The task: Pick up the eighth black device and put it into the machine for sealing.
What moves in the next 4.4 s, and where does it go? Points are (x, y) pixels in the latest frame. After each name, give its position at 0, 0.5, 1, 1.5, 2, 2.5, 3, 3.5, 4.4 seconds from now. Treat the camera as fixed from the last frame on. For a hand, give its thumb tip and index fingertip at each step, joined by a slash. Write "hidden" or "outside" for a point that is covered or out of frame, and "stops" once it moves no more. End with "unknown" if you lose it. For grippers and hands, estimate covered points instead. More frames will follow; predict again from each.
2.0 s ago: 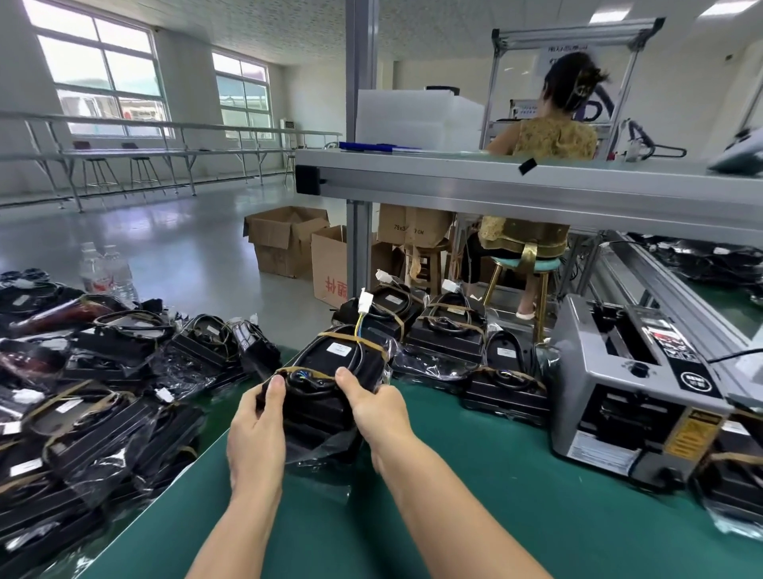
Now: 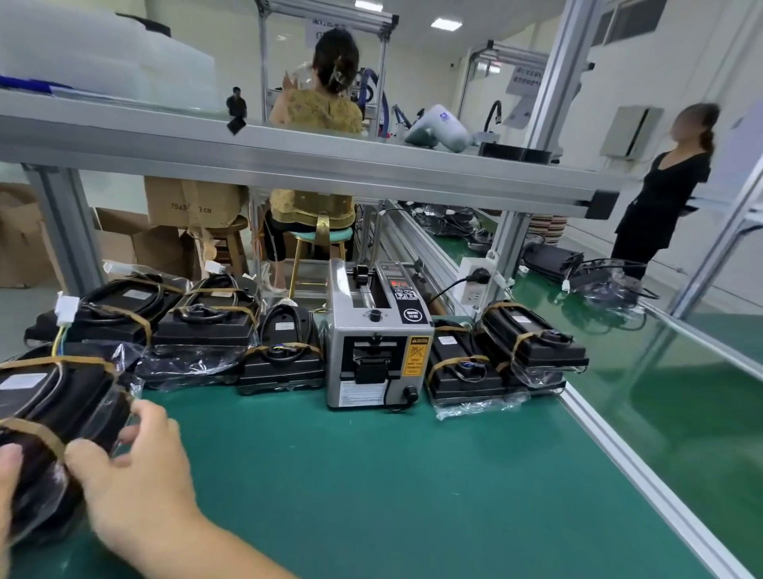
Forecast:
black lamp with red lens, cable and rubber bands: (531, 335) (531, 335) (531, 335) (526, 335) (526, 335) (571, 395) (369, 460) (301, 466) (295, 477)

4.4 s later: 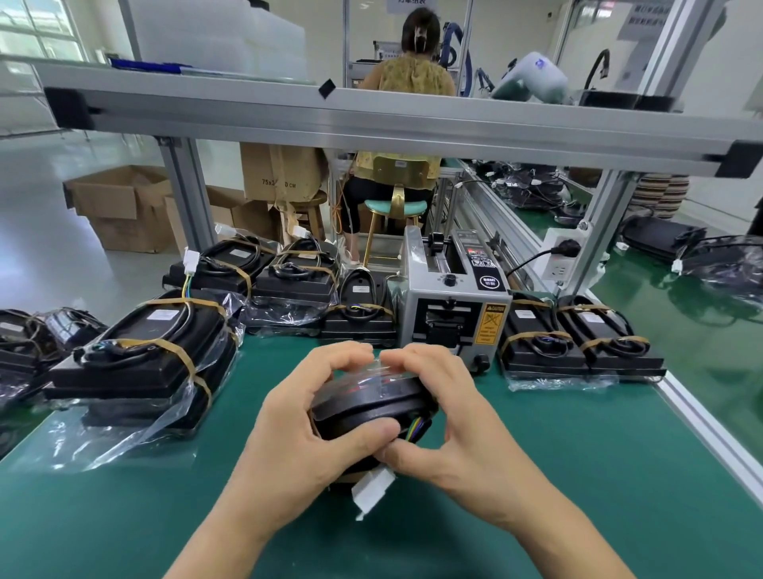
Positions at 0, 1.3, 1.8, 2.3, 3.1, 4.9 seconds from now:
black lamp with red lens, cable and rubber bands: (372, 414) (385, 438) (378, 447) (361, 395) (363, 390) (352, 410)
left hand: (396, 430)/(384, 367) (414, 495)/(401, 392) unknown
right hand: (376, 449)/(373, 362) (403, 491)/(399, 386) (407, 425)/(390, 406) (441, 333)/(429, 347) (413, 350)/(411, 362) (391, 402)/(402, 392)

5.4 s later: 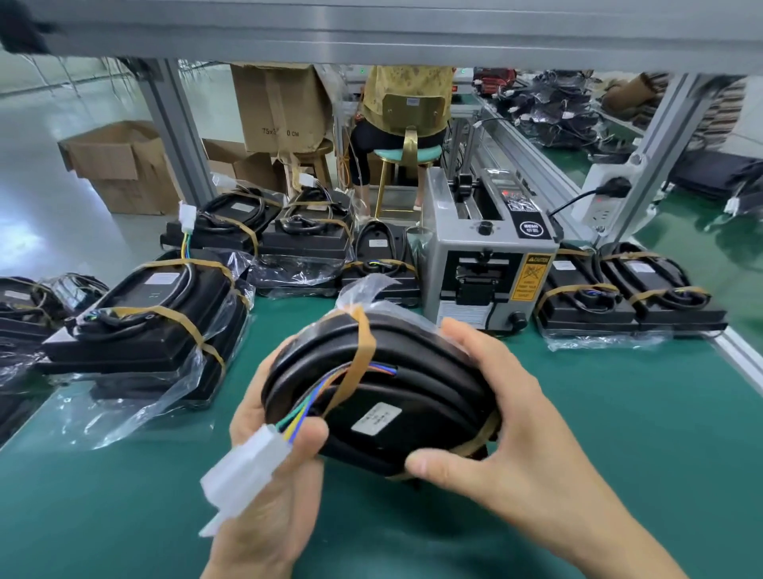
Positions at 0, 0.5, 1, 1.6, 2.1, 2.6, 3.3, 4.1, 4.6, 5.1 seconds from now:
black lamp with red lens, cable and rubber bands: (381, 392) (429, 391) (386, 424) (387, 427) (399, 423) (395, 408) (392, 405) (397, 420) (393, 426) (394, 427)
right hand: (414, 471)/(431, 327) (458, 429)/(459, 342) (410, 467)/(405, 381) (379, 361)/(384, 380) (367, 367)/(390, 383) (477, 282)/(473, 307) (460, 268)/(461, 300) (387, 405)/(386, 422) (367, 428)/(388, 413) (381, 416)/(400, 412)

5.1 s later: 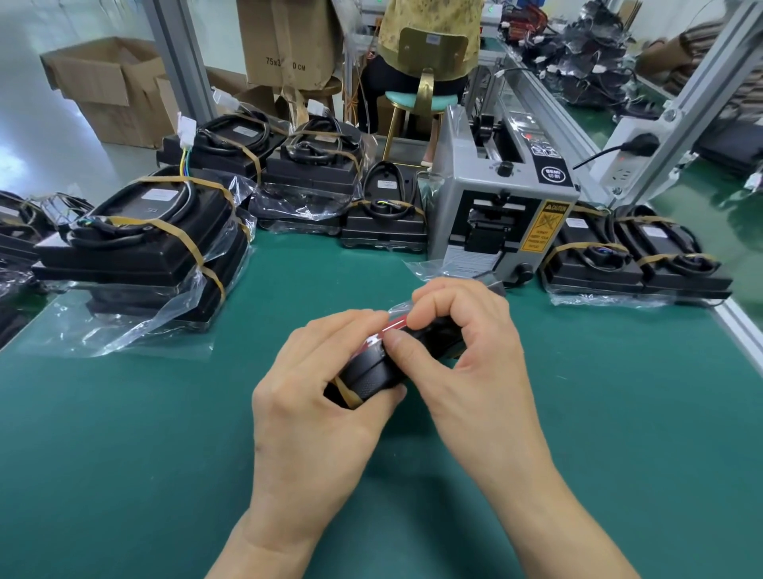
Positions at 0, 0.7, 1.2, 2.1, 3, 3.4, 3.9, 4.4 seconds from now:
black lamp with red lens, cable and rubber bands: (399, 351) (398, 350) (370, 348) (354, 359) (358, 346) (359, 350) (359, 352) (357, 362)
left hand: (396, 383)/(389, 314) (394, 390)/(389, 312) (348, 405)/(341, 324) (452, 376)/(473, 308) (451, 351)/(438, 302) (452, 358)/(441, 307) (447, 363)/(439, 303) (449, 367)/(441, 309)
right hand: (388, 339)/(408, 335) (398, 324)/(411, 328) (484, 316)/(479, 284) (455, 328)/(445, 297) (512, 221)/(504, 232) (501, 212)/(500, 223) (472, 287)/(472, 312) (448, 322)/(454, 329)

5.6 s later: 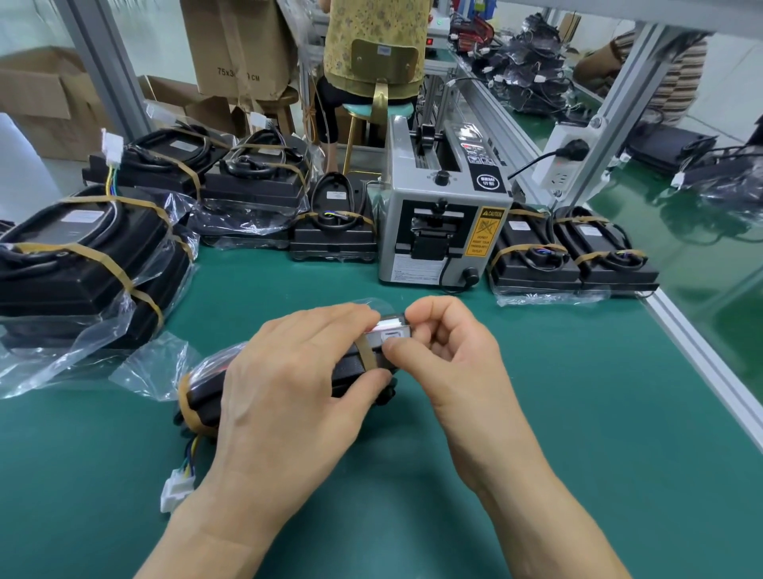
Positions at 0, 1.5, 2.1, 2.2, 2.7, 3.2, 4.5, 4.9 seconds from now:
black lamp with red lens, cable and rubber bands: (294, 376) (338, 323) (302, 331) (301, 334) (300, 328) (324, 314) (313, 306) (316, 308)
left hand: (383, 376)/(374, 318) (285, 392)/(281, 264) (295, 366)/(287, 254) (297, 369)/(289, 262) (300, 361)/(294, 266) (355, 310)/(324, 255) (358, 342)/(327, 287) (371, 350)/(325, 271)
right hand: (380, 351)/(400, 325) (367, 384)/(381, 284) (338, 378)/(350, 292) (340, 378)/(352, 293) (356, 368)/(346, 287) (381, 349)/(348, 257) (455, 244)/(449, 246) (448, 223)/(450, 228)

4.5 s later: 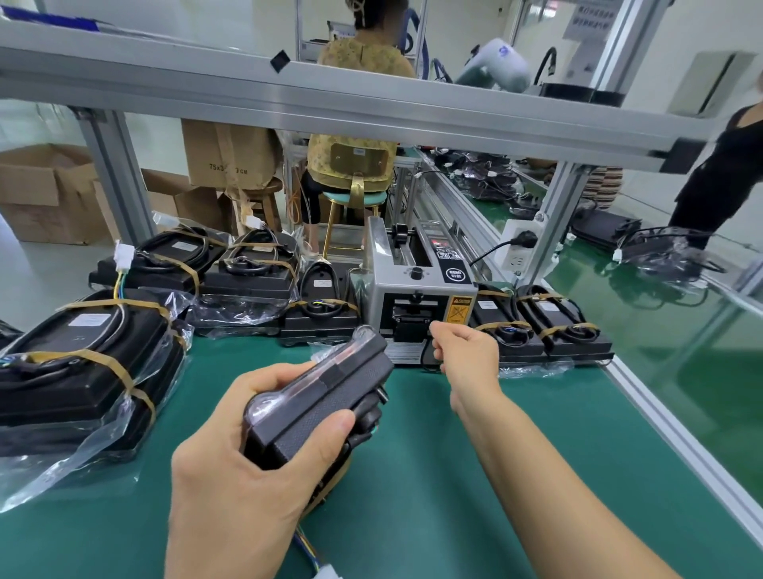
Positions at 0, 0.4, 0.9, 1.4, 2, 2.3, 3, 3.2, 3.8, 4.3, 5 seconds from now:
black lamp with red lens, cable and rubber bands: (320, 408) (321, 408) (327, 410) (322, 406) (328, 407) (324, 405) (339, 416) stops
left hand: (357, 438)/(331, 391) (368, 444)/(329, 377) (366, 439)/(333, 375) (392, 448)/(333, 377) (366, 445)/(334, 370) (364, 444)/(330, 367) (382, 442)/(344, 375) (386, 442)/(347, 376) (383, 442)/(349, 378) stops
right hand: (432, 327)/(427, 331) (425, 308)/(427, 313) (418, 307)/(422, 311) (431, 313)/(442, 319) (418, 308)/(418, 312) (424, 305)/(434, 313) (367, 385)/(369, 403) (367, 386)/(368, 403) (364, 388)/(367, 406) (367, 388)/(370, 409) (368, 385)/(383, 329)

